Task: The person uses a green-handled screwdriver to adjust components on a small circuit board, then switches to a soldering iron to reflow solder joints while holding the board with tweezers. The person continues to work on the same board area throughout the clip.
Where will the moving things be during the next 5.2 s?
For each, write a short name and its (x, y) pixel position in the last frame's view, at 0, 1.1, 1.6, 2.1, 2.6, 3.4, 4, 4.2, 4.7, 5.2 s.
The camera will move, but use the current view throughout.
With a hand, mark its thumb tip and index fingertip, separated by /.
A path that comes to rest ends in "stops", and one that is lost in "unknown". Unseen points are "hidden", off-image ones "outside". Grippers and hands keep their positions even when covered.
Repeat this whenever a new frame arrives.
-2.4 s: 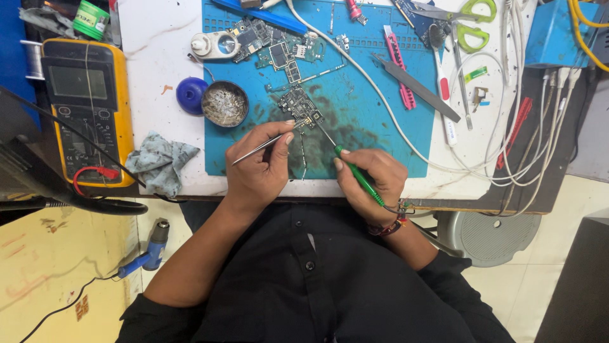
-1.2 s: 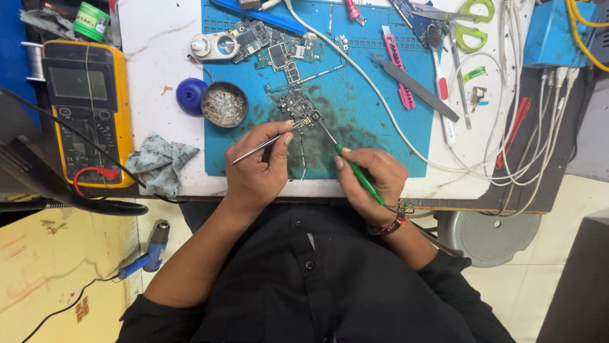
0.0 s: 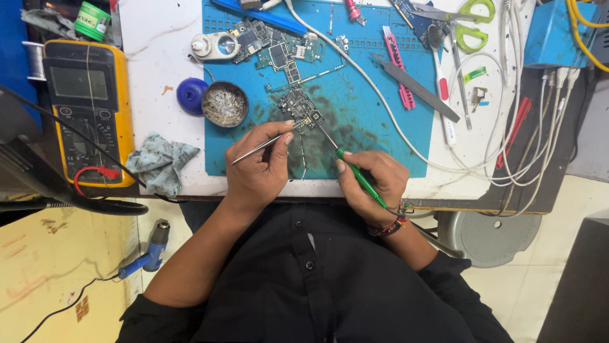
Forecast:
green-handled screwdriver tool: (354, 170) (355, 168) (353, 169) (357, 166) (417, 178) outside outside outside outside outside
metal tweezers: (269, 143) (269, 142) (269, 142) (269, 141) (266, 137) (260, 137) (263, 137) (264, 137) (262, 138) (202, 189)
left hand: (290, 133)/(288, 125) (290, 133)/(287, 123) (290, 133)/(288, 125) (289, 132)/(287, 123) (289, 132)/(287, 123) (285, 131)/(283, 122) (287, 129)/(286, 121) (288, 128)/(287, 120) (285, 131)/(284, 123) (219, 182)/(233, 179)
right hand: (341, 161)/(348, 156) (343, 161)/(350, 156) (341, 162)/(348, 157) (346, 156)/(352, 153) (400, 154)/(410, 149) outside outside outside (487, 80)/(509, 51) (309, 133)/(288, 93)

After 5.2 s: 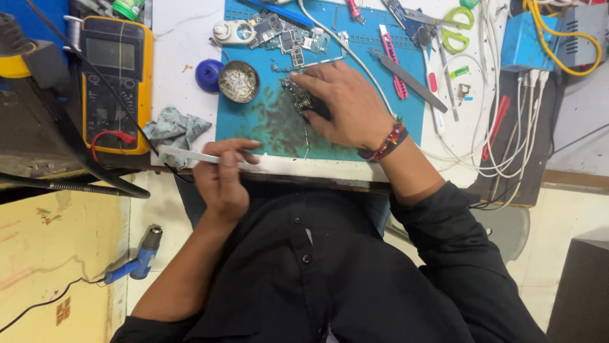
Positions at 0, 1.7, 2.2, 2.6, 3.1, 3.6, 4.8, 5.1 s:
metal tweezers: (209, 159) (307, 41) stops
round tin of metal wool: (239, 82) (239, 82) (250, 103) (258, 157) (237, 113) (184, 66) (179, 85) (179, 85)
dark gray soldering iron: hidden hidden hidden hidden (393, 108) (368, 116) (377, 112) (378, 110)
blue solder wire spool: (209, 75) (209, 75) (209, 75) (209, 75) (209, 75) (209, 75) (262, 126) (265, 137)
left hand: (227, 152)/(239, 153) (262, 108)/(220, 69) (267, 120)/(244, 75) (264, 174)/(268, 130) (251, 128)/(230, 85) (220, 92)/(184, 52) (279, 133)/(261, 113) (283, 145)/(265, 114)
right hand: (310, 117)/(293, 78) (300, 98)/(311, 68) unknown

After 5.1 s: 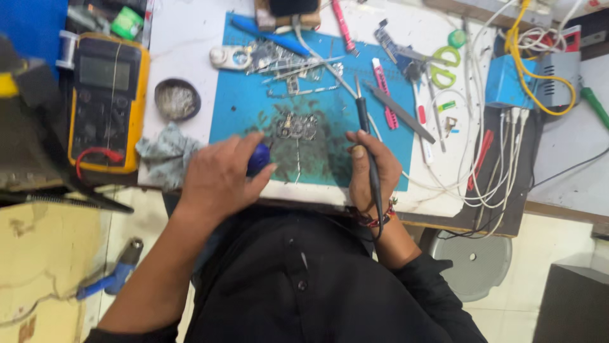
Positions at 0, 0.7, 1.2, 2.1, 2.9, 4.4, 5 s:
metal tweezers: (304, 70) (308, 76) (199, 102) (212, 121) (237, 122) (235, 128) (232, 127)
dark gray soldering iron: (366, 138) (371, 145) (366, 141) (362, 140) (335, 155) (321, 185) (321, 184)
left hand: (274, 167)/(259, 137) (289, 83)/(289, 80) (220, 108)/(214, 98) (226, 122)/(221, 119) (253, 126)/(243, 120) (251, 129)/(236, 119) (249, 128)/(233, 120)
right hand: (360, 148)/(361, 132) (361, 154)/(366, 138) (357, 153)/(362, 139) (352, 154)/(358, 139) (339, 174)/(342, 142) (311, 179)/(319, 177) (311, 179)/(319, 177)

